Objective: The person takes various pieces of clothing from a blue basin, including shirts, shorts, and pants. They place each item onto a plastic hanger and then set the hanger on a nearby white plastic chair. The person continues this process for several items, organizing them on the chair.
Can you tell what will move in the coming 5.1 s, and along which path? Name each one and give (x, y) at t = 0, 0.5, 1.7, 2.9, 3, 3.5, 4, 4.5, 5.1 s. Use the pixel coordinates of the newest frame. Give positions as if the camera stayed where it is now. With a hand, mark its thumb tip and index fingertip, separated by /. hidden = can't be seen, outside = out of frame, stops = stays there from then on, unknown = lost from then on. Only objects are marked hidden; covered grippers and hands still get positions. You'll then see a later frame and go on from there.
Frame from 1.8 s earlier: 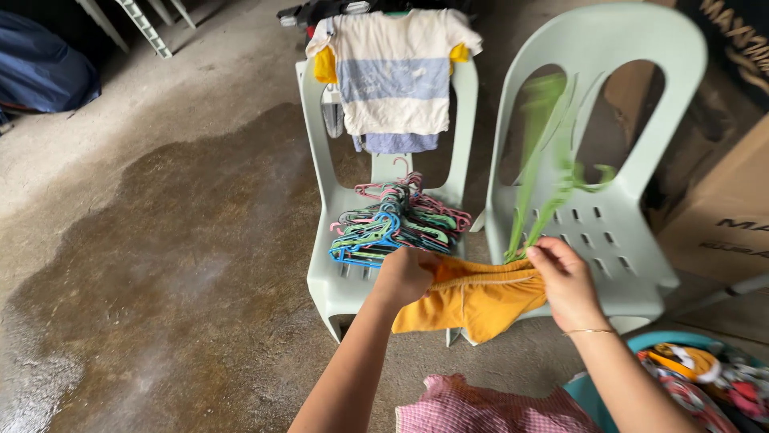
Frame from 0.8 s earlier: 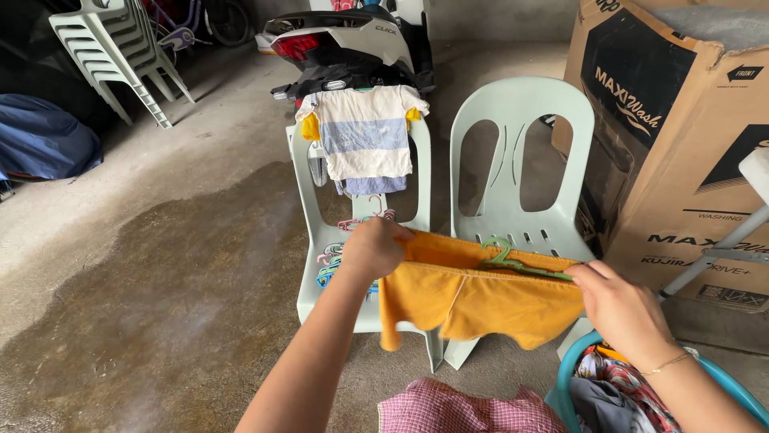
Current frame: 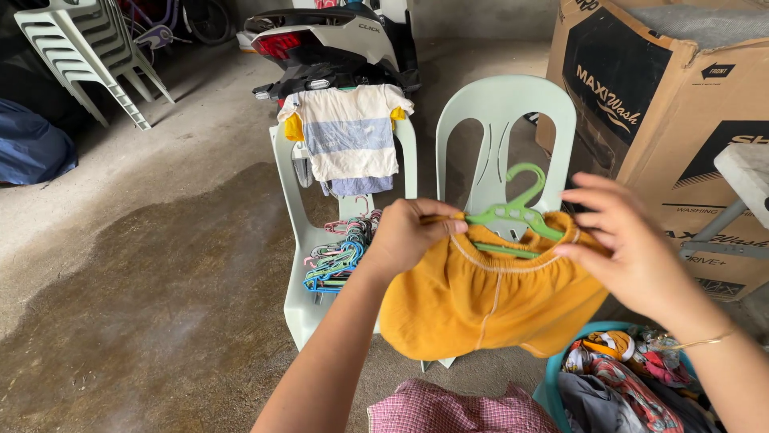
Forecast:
mustard yellow shorts: (495, 298) (516, 235) (526, 105) (517, 110) stops
green plastic hanger: (511, 219) (527, 162) (525, 53) hidden hidden hidden hidden hidden hidden
pink floral pants: (625, 387) (625, 387) (625, 387) (625, 387) (625, 387) (642, 394) (691, 371) (683, 331) (603, 313)
left hand: (461, 227)/(457, 218) (460, 187)/(460, 167) (495, 94)/(481, 80) (532, 244)/(504, 200) (549, 279)/(518, 235) (576, 325)/(547, 282) (589, 333)/(575, 297) (588, 312)/(590, 306) (608, 279)/(590, 253)
right hand: (564, 248)/(568, 197) (590, 189)/(591, 187) (563, 86)/(574, 65) (595, 286)/(579, 260) (609, 338)/(603, 326) outside/(638, 428) (751, 346)/(739, 351) outside/(766, 263) (615, 289)/(608, 281)

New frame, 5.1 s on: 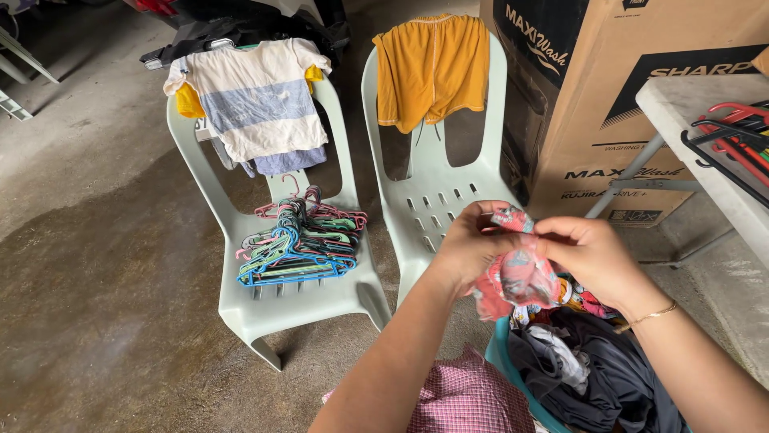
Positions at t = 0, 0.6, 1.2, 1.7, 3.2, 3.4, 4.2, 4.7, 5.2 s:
pink floral pants: (514, 271) (475, 250) (463, 252) (457, 287) (412, 246) (402, 260) (428, 284) (419, 270) (415, 281)
left hand: (522, 236)/(507, 211) (417, 204)/(417, 203) (405, 248)/(396, 245) (414, 266)/(405, 267) (406, 210)/(418, 212) (422, 227)/(426, 221) (425, 266)/(428, 256) (384, 230)/(405, 224) (416, 276)/(407, 262)
right hand: (532, 245)/(527, 237) (548, 182)/(535, 178) (514, 225)/(494, 223) (513, 233)/(500, 235) (447, 290)/(452, 281) (441, 261)/(440, 228) (447, 269)/(437, 253) (456, 274)/(453, 254) (438, 266)/(426, 249)

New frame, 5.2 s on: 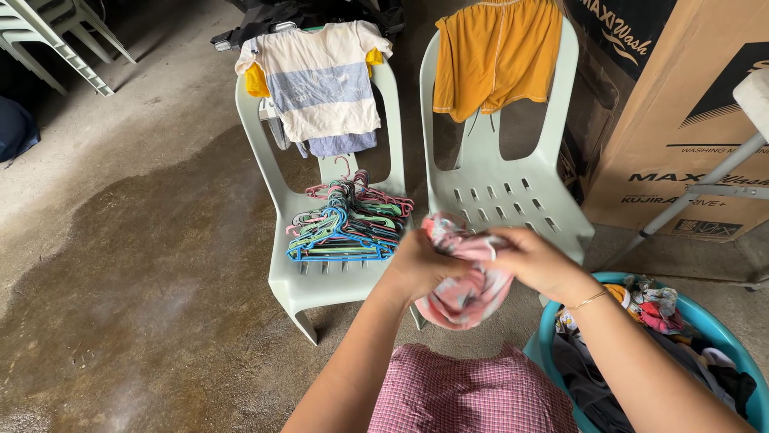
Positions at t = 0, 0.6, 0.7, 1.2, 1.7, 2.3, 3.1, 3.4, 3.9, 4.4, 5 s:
pink floral pants: (463, 277) (466, 266) (464, 260) (478, 243) (422, 254) (442, 272) (458, 270) (445, 278) (448, 281) (456, 274) (442, 279)
left hand: (464, 271)/(455, 255) (450, 211)/(475, 220) (456, 209)/(482, 217) (317, 199)/(335, 210) (447, 270)/(431, 185) (430, 227)/(422, 224) (428, 271)/(423, 256) (416, 235)/(426, 231) (416, 242)/(419, 227) (417, 237)/(430, 226) (422, 263)/(431, 247)
right hand: (487, 262)/(474, 244) (501, 228)/(497, 219) (502, 224)/(490, 220) (679, 194)/(660, 198) (453, 233)/(452, 218) (475, 225)/(487, 193) (501, 224)/(476, 216) (473, 282)/(489, 264) (477, 284)/(473, 268) (482, 269)/(468, 251) (464, 267)/(458, 263)

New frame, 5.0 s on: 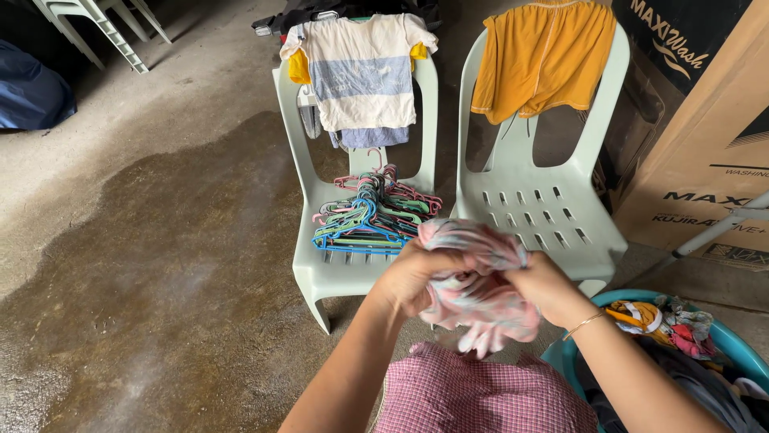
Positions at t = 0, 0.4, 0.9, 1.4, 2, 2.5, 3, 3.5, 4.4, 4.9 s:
pink floral pants: (476, 279) (475, 282) (475, 290) (455, 240) (378, 189) (327, 195) (327, 228) (329, 233) (397, 245) (459, 227)
blue plastic hanger: (364, 231) (364, 231) (364, 231) (364, 231) (364, 231) (364, 231) (305, 152) (307, 151) (499, 71) (472, 127)
left hand: (462, 261)/(470, 246) (453, 249)/(467, 253) (464, 256)/(474, 257) (424, 205)/(434, 199) (339, 82)/(340, 59) (276, 90)/(234, 74) (297, 153)/(292, 146) (292, 175)/(294, 159) (415, 140)/(423, 132) (342, 141)/(346, 128)
right hand: (496, 269)/(489, 265) (504, 268)/(489, 244) (504, 260)/(485, 254) (566, 208)/(557, 209) (535, 202)/(524, 194) (431, 251)/(426, 248) (405, 255)/(408, 248) (400, 260)/(400, 256) (455, 192)/(446, 188) (543, 179)/(539, 169)

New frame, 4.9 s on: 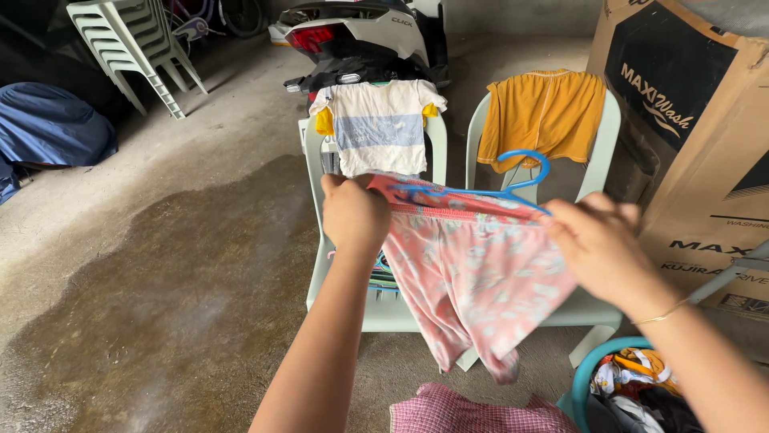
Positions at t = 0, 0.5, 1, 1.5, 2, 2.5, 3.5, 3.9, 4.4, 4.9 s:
pink floral pants: (475, 271) (508, 269) (516, 264) (528, 266) (528, 267) (556, 246) (560, 99) (553, 112) (544, 114) (544, 114)
blue plastic hanger: (499, 195) (546, 184) (552, 159) (565, 170) (560, 182) (613, 135) (571, 22) hidden hidden hidden
left hand: (370, 192)/(372, 180) (471, 203)/(468, 177) (461, 192)/(457, 188) (469, 181)/(462, 183) (511, 201)/(498, 200) (489, 169)/(489, 179) (513, 66)/(509, 69) (510, 115)/(507, 78) (527, 198)/(535, 158) (585, 313)/(576, 261)
right hand: (549, 229)/(545, 219) (588, 217)/(584, 222) (634, 195)/(622, 187) (620, 214)/(608, 206) (618, 211)/(612, 206) (670, 180)/(663, 168) (629, 73)/(626, 57) (598, 108)/(607, 80) (608, 218)/(600, 184) (651, 367)/(640, 348)

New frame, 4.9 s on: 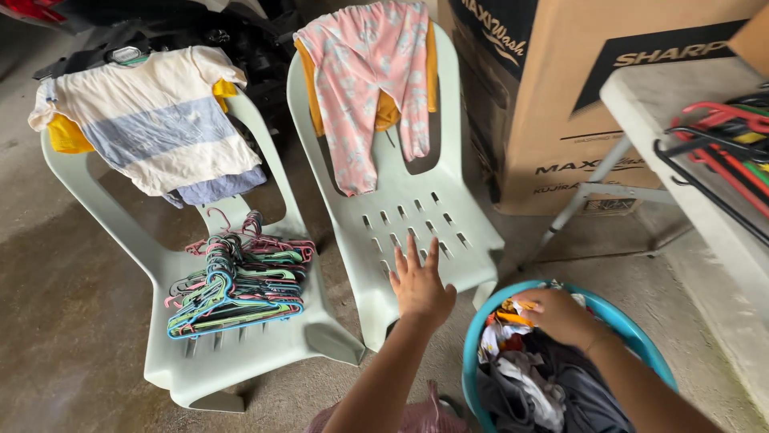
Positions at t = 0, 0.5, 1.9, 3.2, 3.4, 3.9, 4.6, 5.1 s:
yellow tank top with white trim: (514, 315) (514, 315) (446, 284) (373, 295) (373, 308) (399, 302) (376, 302) (378, 291)
left hand: (449, 290)/(433, 237) (457, 328)/(449, 271) (313, 240)/(326, 243) (345, 267)/(355, 272) (344, 269)/(353, 272) (354, 310)/(360, 312) (331, 299)/(341, 296) (323, 276)/(358, 263)
right hand: (523, 314)/(514, 297) (530, 335)/(530, 319) (537, 195)/(518, 178) (416, 257)/(395, 276) (390, 282)/(390, 275) (417, 260)/(401, 258) (420, 274)/(395, 263) (410, 290)/(411, 277)

